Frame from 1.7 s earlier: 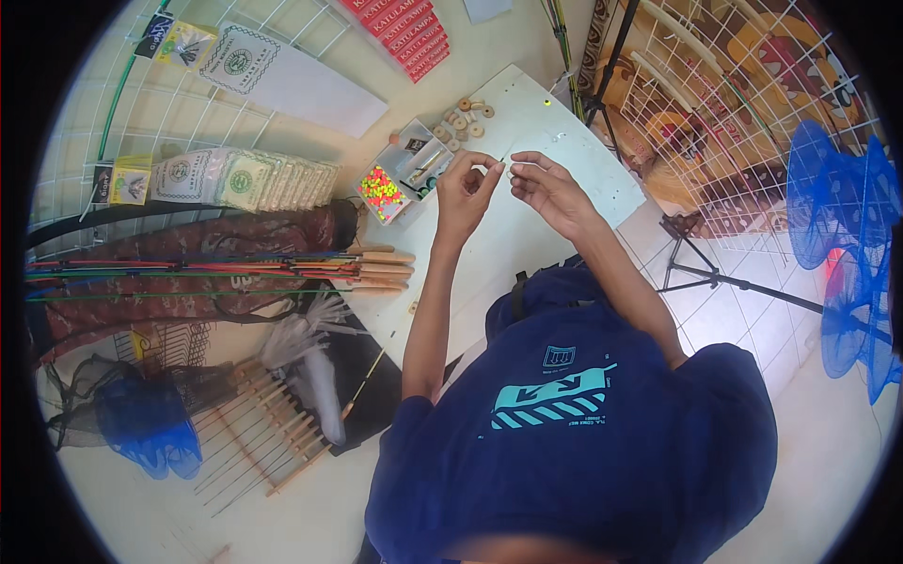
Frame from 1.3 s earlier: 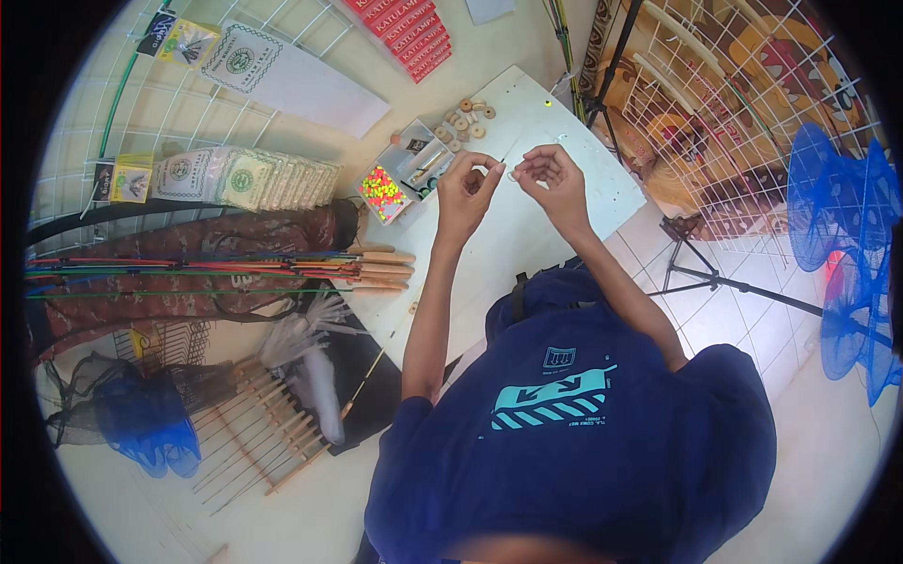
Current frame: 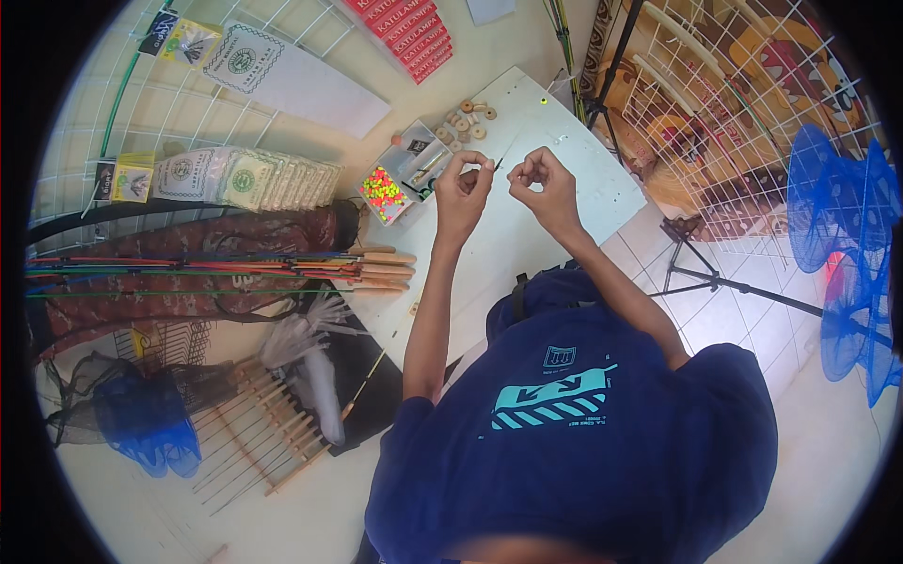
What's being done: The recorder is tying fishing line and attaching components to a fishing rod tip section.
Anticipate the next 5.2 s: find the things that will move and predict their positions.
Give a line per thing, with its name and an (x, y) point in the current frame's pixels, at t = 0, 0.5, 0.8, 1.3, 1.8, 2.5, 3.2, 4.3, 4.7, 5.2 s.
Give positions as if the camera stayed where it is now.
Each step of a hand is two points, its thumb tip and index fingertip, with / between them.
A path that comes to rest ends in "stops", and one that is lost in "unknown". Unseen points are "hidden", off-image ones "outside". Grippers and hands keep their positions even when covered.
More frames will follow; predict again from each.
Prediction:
thin yellow fishing rod with wooden handle: (467, 214) (473, 212) (483, 207) (450, 206) (383, 194) (331, 219) (376, 133) (328, 214) (332, 173) (364, 89)
left hand: (491, 165)/(486, 168) (496, 170)/(489, 168) (498, 180)/(487, 163) (442, 231)/(440, 220) (393, 251)/(389, 237) (348, 225)/(337, 204) (406, 228)/(397, 198) (255, 131)/(264, 96) (269, 168)/(239, 143) (437, 200)/(425, 188)
right hand: (513, 182)/(527, 175) (514, 163)/(519, 153) (526, 144)/(523, 144) (517, 88)/(515, 92) outside (430, 11)/(418, 1) (437, 186)/(419, 168) (386, 252)/(381, 235) (394, 194)/(386, 189) (390, 156)/(394, 144)

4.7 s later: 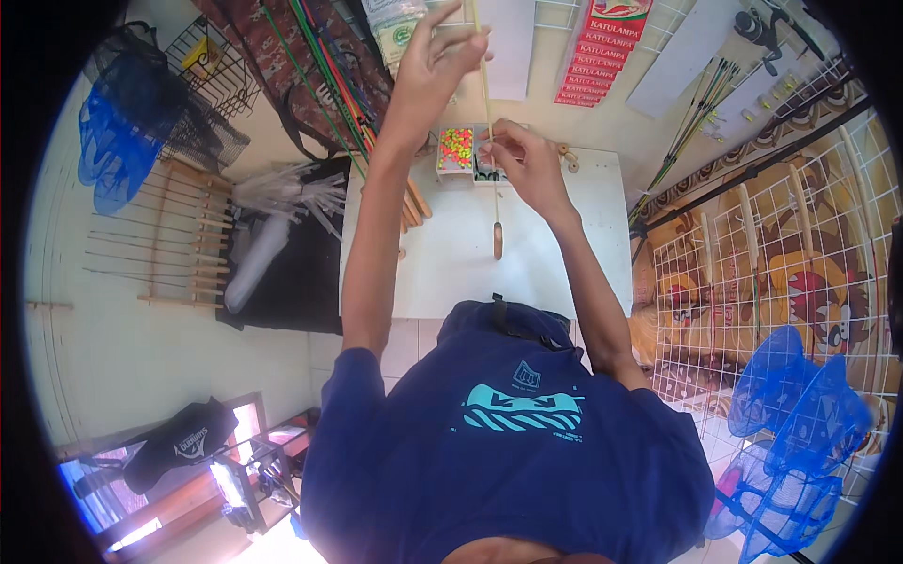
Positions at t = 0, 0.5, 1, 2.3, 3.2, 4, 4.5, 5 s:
thin yellow fishing rod with wooden handle: (485, 92) (538, 69) (525, 61) (533, 46) (492, 40) (498, 41) (499, 44) (500, 53)
left hand: (481, 43)/(465, 12) (505, 183)/(502, 169) (496, 183)/(500, 187) (498, 230)/(502, 236) (498, 233)/(501, 239) (496, 221)/(500, 228) (495, 222)/(499, 228) (480, 231)/(480, 231)
right hand: (495, 147)/(491, 140) (515, 124)/(522, 120) (505, 117)/(510, 115) (506, 141)/(507, 132) (486, 146)/(486, 137) (493, 191)/(505, 185) (487, 204)/(494, 201) (496, 207)/(499, 206)

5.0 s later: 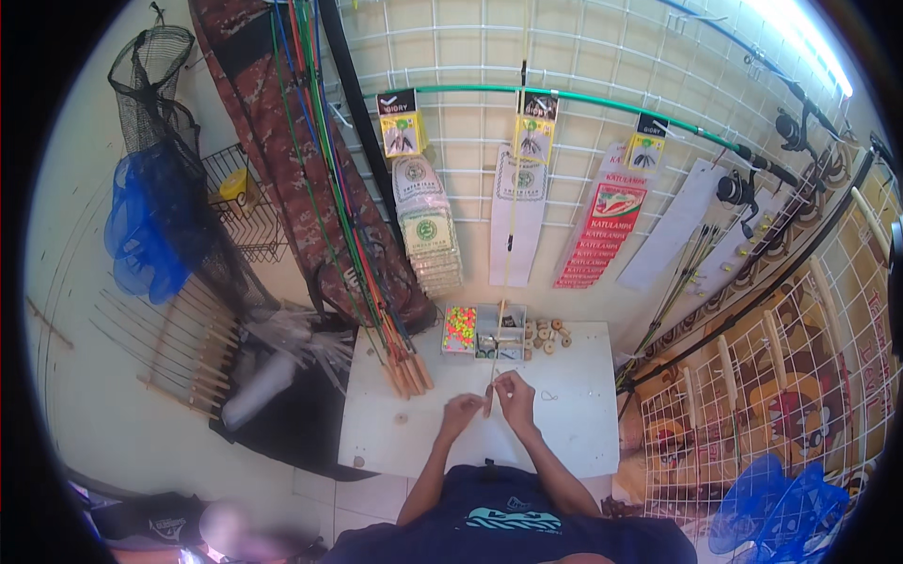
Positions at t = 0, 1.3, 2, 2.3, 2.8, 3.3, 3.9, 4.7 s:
thin yellow fishing rod with wooden handle: (509, 247) (510, 266) stops
small wooden line spool: (402, 419) (467, 423) (470, 394) (452, 389) (484, 399) (468, 385) (485, 387) (478, 395)
left hand: (478, 402)/(478, 401) (479, 430)/(478, 421) (475, 407)/(470, 389) (457, 402)/(451, 385) (481, 415)/(480, 391) (471, 401)/(465, 375) (484, 399)/(480, 378) (467, 400)/(476, 398)
right hand: (496, 384)/(498, 383) (491, 387)/(496, 379) (515, 402)/(517, 396) (564, 380)/(566, 374) (493, 397)/(482, 378) (504, 399)/(496, 399) (504, 417)/(493, 411) (502, 417)/(498, 413)

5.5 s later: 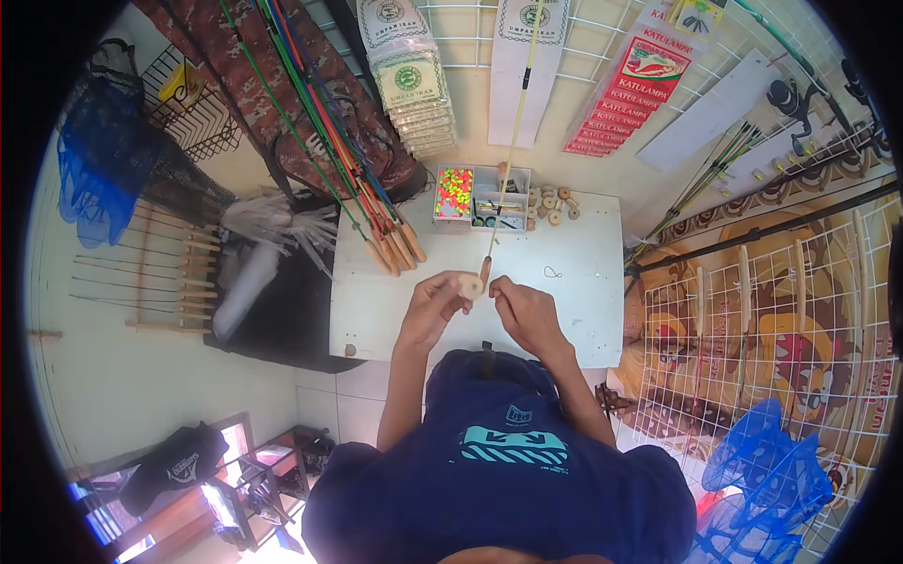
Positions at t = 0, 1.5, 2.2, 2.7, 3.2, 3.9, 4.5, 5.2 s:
small wooden line spool: (470, 286) (476, 289) (481, 297) (481, 293) (470, 288) (469, 283) (423, 256) (469, 272)
left hand: (458, 280)/(473, 278) (467, 285)/(477, 285) (485, 302)/(479, 287) (471, 291)/(477, 281) (465, 288)/(468, 276) (460, 281)/(462, 268) (412, 265)/(423, 250) (471, 276)/(468, 260)
right hand: (500, 296)/(498, 292) (489, 279)/(490, 278) (491, 284)/(487, 279) (494, 286)/(493, 282) (474, 295)/(476, 288) (473, 288)/(473, 280) (478, 285)/(469, 262) (488, 276)/(478, 262)

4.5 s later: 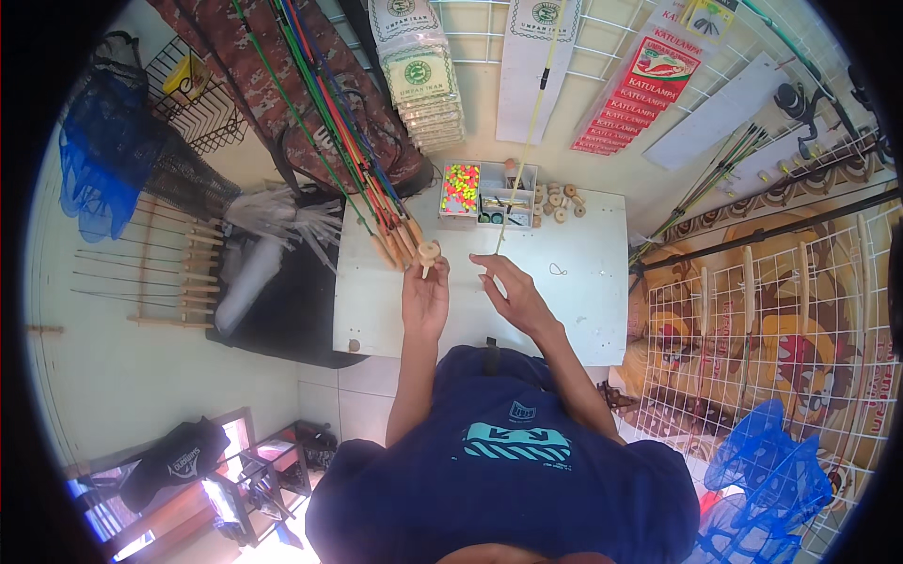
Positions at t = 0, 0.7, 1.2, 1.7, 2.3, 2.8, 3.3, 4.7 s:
small wooden line spool: (429, 252) (475, 269) (480, 271) (482, 277) (482, 277) (487, 272) stops
left hand: (418, 262)/(429, 246) (477, 273)/(474, 257) (486, 275)/(486, 257) (482, 269)/(484, 265) (484, 281)/(481, 267) (497, 280)/(485, 264) stops
right hand: (485, 282)/(476, 259) (495, 273)/(485, 259) (513, 256)/(511, 238) (499, 271)/(496, 249) (500, 267)/(495, 256) (498, 265)/(493, 253) (495, 275)/(496, 250) (553, 280)/(557, 276)

